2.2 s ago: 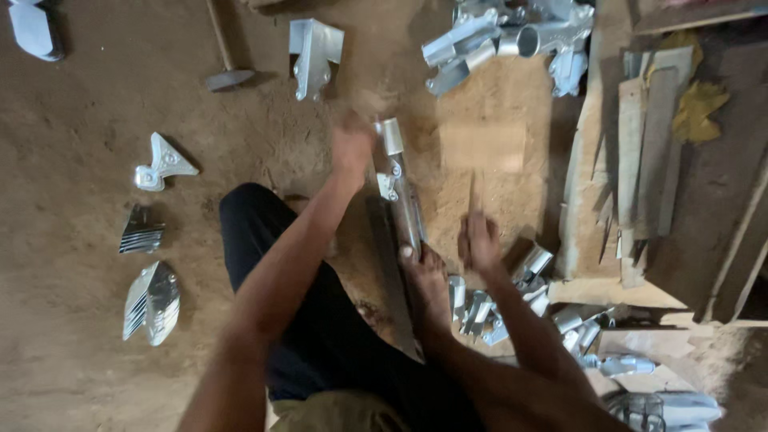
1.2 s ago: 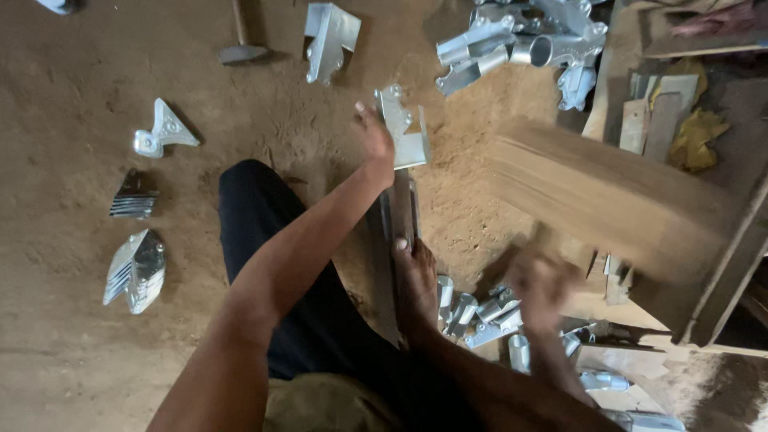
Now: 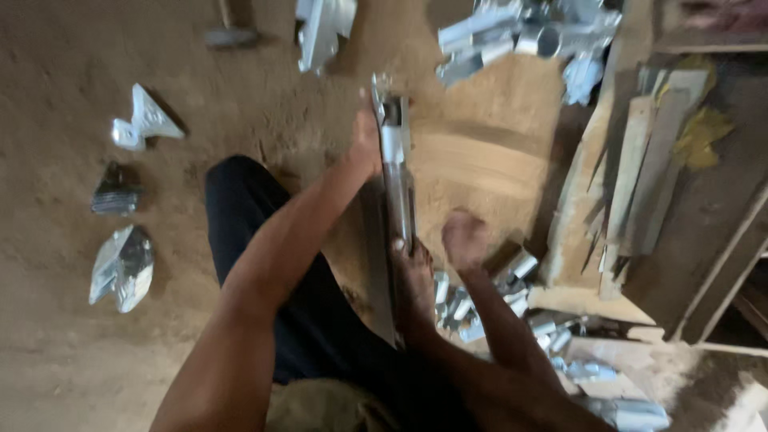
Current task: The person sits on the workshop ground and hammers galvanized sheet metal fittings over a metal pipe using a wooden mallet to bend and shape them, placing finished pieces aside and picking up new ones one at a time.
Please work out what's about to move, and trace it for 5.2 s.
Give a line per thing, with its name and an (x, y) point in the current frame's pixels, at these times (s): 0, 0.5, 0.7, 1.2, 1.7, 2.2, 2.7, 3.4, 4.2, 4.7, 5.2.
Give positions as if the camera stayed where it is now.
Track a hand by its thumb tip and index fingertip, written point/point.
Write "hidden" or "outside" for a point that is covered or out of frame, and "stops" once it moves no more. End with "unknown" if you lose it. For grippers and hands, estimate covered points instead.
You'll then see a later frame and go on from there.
wooden mallet: (482, 166) (523, 153) (659, 262) (698, 333) (480, 167) (633, 265) (440, 141) (444, 191) (576, 150) (601, 192) (490, 162)
galvanized sheet metal fitting: (324, 29) (324, 29) (324, 29) (324, 29) (324, 29) (324, 29) (324, 29) (324, 29) (397, 160) (391, 150) (385, 149)
left hand: (360, 88)/(407, 102) (347, 94)/(405, 111) (365, 86)/(414, 106) (368, 99)/(395, 111) (360, 88)/(394, 101) (373, 93)/(415, 121) (376, 87)/(413, 100) (347, 12)/outside (359, 79)/(371, 102) (340, 58)/(371, 86) (346, 56)/(399, 85)
right hand: (487, 219)/(474, 214) (502, 226)/(492, 232) (500, 263)/(501, 252) (546, 266)/(516, 261) (471, 230)/(463, 250) (422, 223)/(422, 231) (442, 214)/(443, 234) (441, 244)/(450, 256) (529, 230)/(511, 227) (495, 218)/(500, 197) (456, 191)/(455, 179)

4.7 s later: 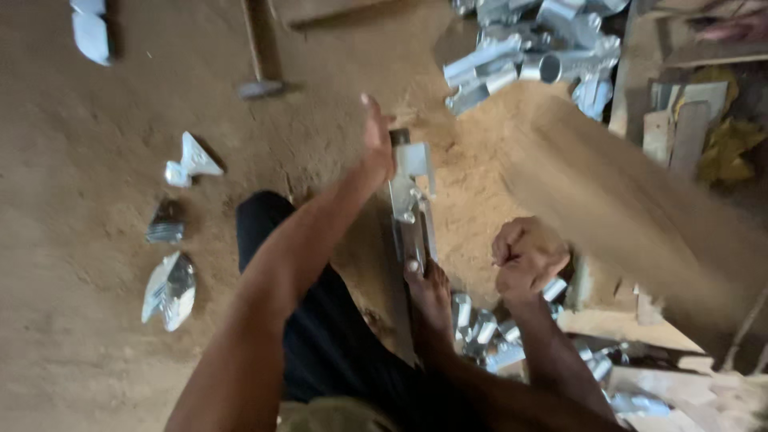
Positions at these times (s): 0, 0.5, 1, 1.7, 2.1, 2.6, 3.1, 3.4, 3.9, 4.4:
wooden mallet: (630, 210) (510, 184) (449, 135) (467, 136) (532, 203) (522, 213) (515, 197) (747, 364) (684, 371) (533, 179)
galvanized sheet metal fitting: (412, 178) (405, 178) (402, 171) (408, 166) (403, 154) (408, 165) (417, 145) (417, 147) (417, 153) (412, 154)
left hand: (363, 97)/(394, 119) (368, 95)/(420, 117) (377, 90)/(428, 115) (369, 93)/(423, 105) (408, 117)/(366, 64) (409, 181)/(430, 170) (385, 119)/(387, 131) (376, 122)/(380, 132) (371, 131)/(385, 151) (380, 126)/(417, 144)
right hand: (518, 240)/(523, 219) (477, 215)/(476, 203) (498, 213)/(490, 222) (495, 197)/(478, 217) (519, 257)/(505, 281) (514, 266)/(501, 289) (510, 261)/(504, 283) (579, 335)/(562, 313) (466, 266)/(465, 280) (521, 253)/(500, 270)

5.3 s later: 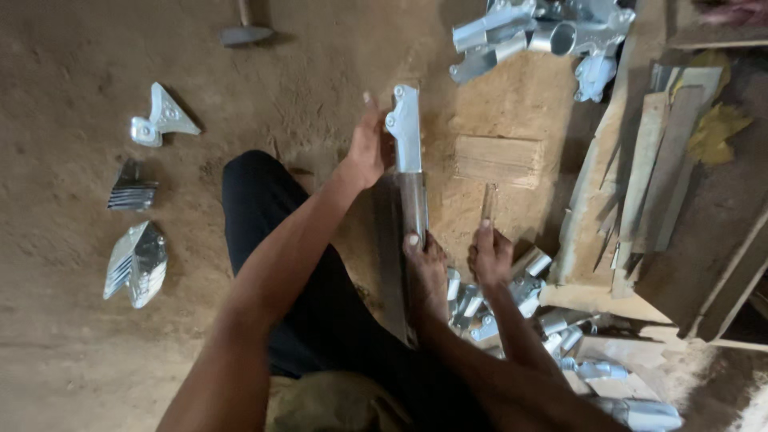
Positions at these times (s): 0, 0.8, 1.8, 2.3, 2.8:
wooden mallet: (498, 163) (702, 327) (493, 120) (465, 152) (450, 178)
galvanized sheet metal fitting: (404, 128) (397, 123) (404, 123) (397, 74) hidden
left hand: (369, 95)/(413, 111) (378, 101)/(402, 114) (381, 89)/(415, 122) (376, 28)/(409, 43) (435, 153)/(402, 107)
right hand: (490, 222)/(481, 244) (417, 254)/(417, 233) (484, 226)/(475, 217) (456, 218)/(456, 239) (452, 261)/(469, 234)

